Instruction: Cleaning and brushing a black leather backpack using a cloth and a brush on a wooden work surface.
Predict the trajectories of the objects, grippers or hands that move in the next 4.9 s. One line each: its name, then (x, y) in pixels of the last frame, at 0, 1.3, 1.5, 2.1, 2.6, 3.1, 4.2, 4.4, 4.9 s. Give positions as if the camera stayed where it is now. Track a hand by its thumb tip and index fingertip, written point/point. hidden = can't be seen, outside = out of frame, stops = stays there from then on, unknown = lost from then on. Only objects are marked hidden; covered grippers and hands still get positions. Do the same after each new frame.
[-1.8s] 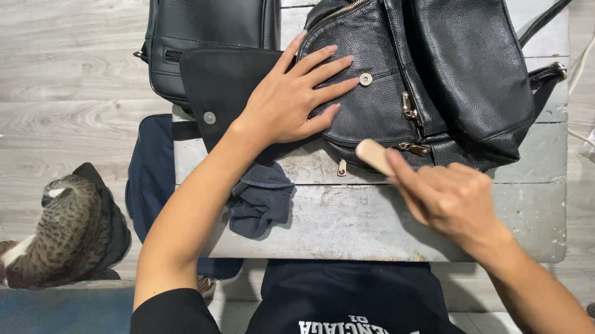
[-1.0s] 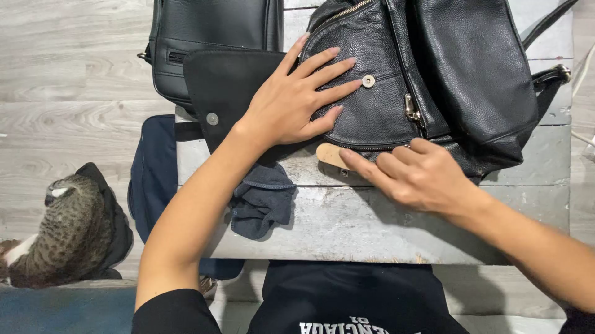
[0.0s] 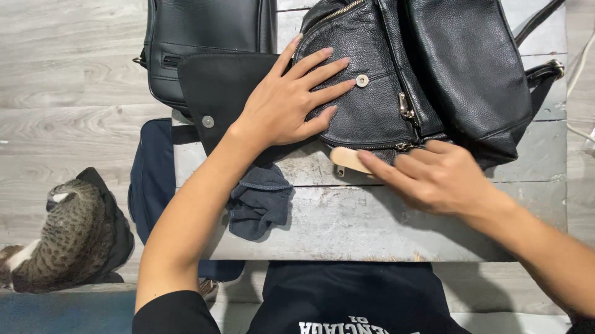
black leather backpack: (407, 76) (407, 76) (407, 76) (407, 76) (407, 76) (407, 74) (393, 72) (389, 74) (388, 75)
wooden brush with black bristles: (361, 164) (384, 179) (401, 166) (519, 110) (529, 91) (521, 90) (486, 111) (469, 126) (537, 101)
dark blue-grey cloth: (258, 201) (258, 201) (258, 201) (258, 201) (266, 197) (195, 146) (149, 55) (155, 33) (154, 32)
left hand: (335, 110)/(357, 82) (336, 110)/(356, 83) (335, 110)/(357, 82) (314, 110)/(331, 76) (260, 223)/(258, 181) (201, 152)/(193, 121) (173, 55)/(114, 42) (171, 24)/outside (178, 35)/(125, 5)
right hand: (391, 165)/(361, 151) (409, 184)/(385, 167) (418, 178)/(403, 156) (529, 134)/(520, 128) (457, 148)/(536, 95) (456, 132)/(526, 93) (433, 154)/(496, 123) (425, 170)/(485, 134) (528, 113)/(546, 135)

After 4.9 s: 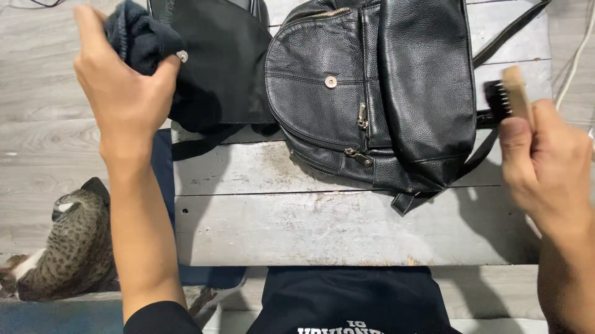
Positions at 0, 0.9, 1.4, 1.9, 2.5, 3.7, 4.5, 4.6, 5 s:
black leather backpack: (373, 85) (374, 85) (372, 85) (376, 103) (378, 100) stops
wooden brush with black bristles: (517, 107) (487, 40) (476, 45) (495, 60) (311, 210) (319, 218) stops
dark blue-grey cloth: (151, 51) (278, 58) (231, 74) (250, 47) (272, 74) (428, 36) (429, 74) (438, 41) (437, 173)
left hand: (173, 54)/(123, 29) (282, 58)/(286, 38) (264, 86)/(234, 76) (273, 60)/(262, 31) (272, 88)/(292, 43) (385, 63)/(380, 59) (396, 97)/(378, 92) stops
right hand: (508, 119)/(528, 139) (428, 77)/(492, 70) (432, 73)/(481, 75) (457, 84)/(497, 79) (330, 224)/(316, 207) (444, 45)/(426, 10) (423, 92)/(427, 75) (427, 57)/(434, 39) (422, 170)/(429, 158)

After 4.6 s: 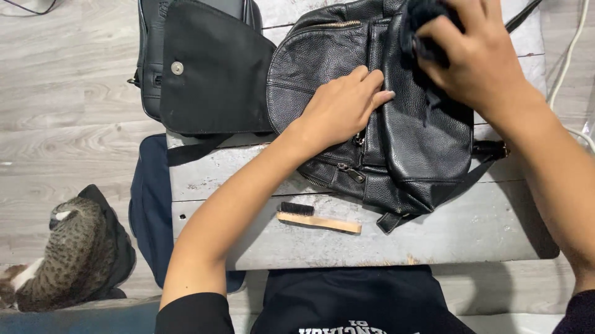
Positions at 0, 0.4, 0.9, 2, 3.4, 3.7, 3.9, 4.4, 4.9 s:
dark blue-grey cloth: (431, 39) (434, 172) (422, 155) (457, 182) (403, 27) (438, 20) (466, 42) (410, 103) (417, 166)
right hand: (421, 55)/(427, 37) (420, 168)/(426, 156) (403, 159)/(405, 143) (441, 192)/(449, 169) (398, 26)/(409, 8) (440, 21)/(459, 4) (462, 51)/(485, 26) (413, 114)/(416, 85) (426, 182)/(410, 159)

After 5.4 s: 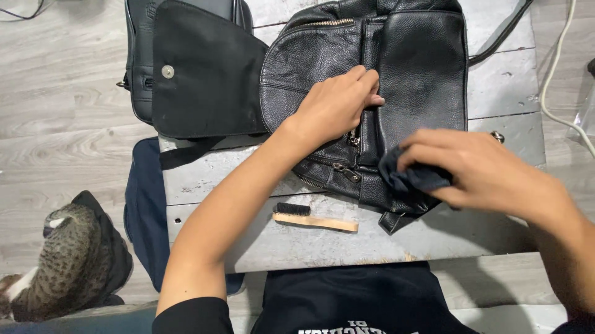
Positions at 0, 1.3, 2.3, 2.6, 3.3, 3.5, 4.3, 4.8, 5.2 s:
dark blue-grey cloth: (415, 176) (437, 190) (309, 170) (347, 187) (375, 113) (290, 125) (217, 184) stops
left hand: (379, 100)/(366, 93) (381, 100)/(367, 93) (382, 100)/(367, 96) (380, 100)/(367, 96) (369, 93)/(387, 69) (291, 125)/(291, 89) (169, 96)/(146, 94) (170, 84)/(159, 80) (171, 83)/(161, 66)
right hand: (433, 185)/(404, 170) (444, 202)/(430, 200) (295, 180)/(291, 180) (339, 183)/(339, 187) (366, 145)/(372, 82) (352, 173)/(337, 95) (387, 98)/(389, 75) (417, 69)/(452, 21) (426, 67)/(481, 26)

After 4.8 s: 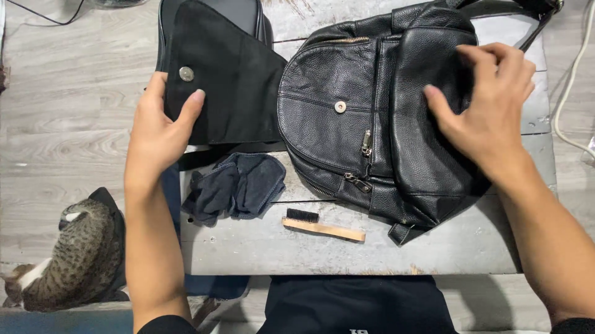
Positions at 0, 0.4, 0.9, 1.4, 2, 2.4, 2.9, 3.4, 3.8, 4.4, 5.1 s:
black leather backpack: (383, 113) (385, 114) (386, 118) (393, 111) (397, 112) (396, 112) (392, 111) (392, 111) (392, 111) (387, 115) (385, 115)
wooden brush with black bristles: (324, 227) (324, 227) (324, 227) (324, 227) (324, 227) (324, 227) (324, 227) (338, 203) (353, 163) (384, 119) (361, 68)
left hand: (199, 93)/(189, 89) (199, 92)/(191, 77) (347, 137)/(355, 123) (385, 164)/(367, 112) (387, 176)/(369, 113) (382, 182)/(365, 115) (323, 252)/(320, 217) (334, 212)/(331, 193) (316, 116)/(319, 108) (300, 96)/(284, 66) (316, 111)/(286, 65)
right hand: (430, 90)/(464, 47) (438, 88)/(493, 53) (436, 90)/(482, 56) (445, 83)/(494, 36) (448, 82)/(493, 38) (447, 82)/(491, 40) (455, 71)/(502, 36) (348, 246)/(342, 195) (371, 173)/(368, 159) (399, 136)/(402, 130) (378, 81)/(378, 66)

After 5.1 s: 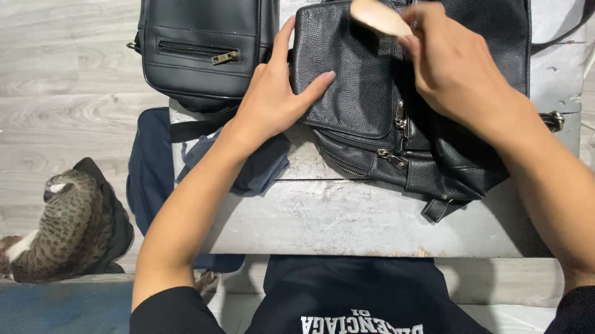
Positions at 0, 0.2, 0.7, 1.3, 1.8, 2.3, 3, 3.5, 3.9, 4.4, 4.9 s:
wooden brush with black bristles: (390, 22) (376, 35) (362, 57) (355, 115) (344, 115) (336, 123) (347, 92) (348, 106) (342, 114) (333, 130) (337, 127)
left hand: (331, 76)/(297, 17) (331, 77)/(295, 17) (323, 72)/(293, 16) (321, 71)/(294, 15) (311, 64)/(293, 16) stops
right hand: (406, 41)/(408, 21) (378, 56)/(387, 8) (359, 78)/(367, 24) (348, 123)/(351, 70) (341, 126)/(330, 85) (331, 134)/(323, 84) (343, 99)/(339, 48) (349, 123)/(339, 71) (344, 138)/(332, 84) (340, 154)/(326, 101) (347, 156)/(328, 104)

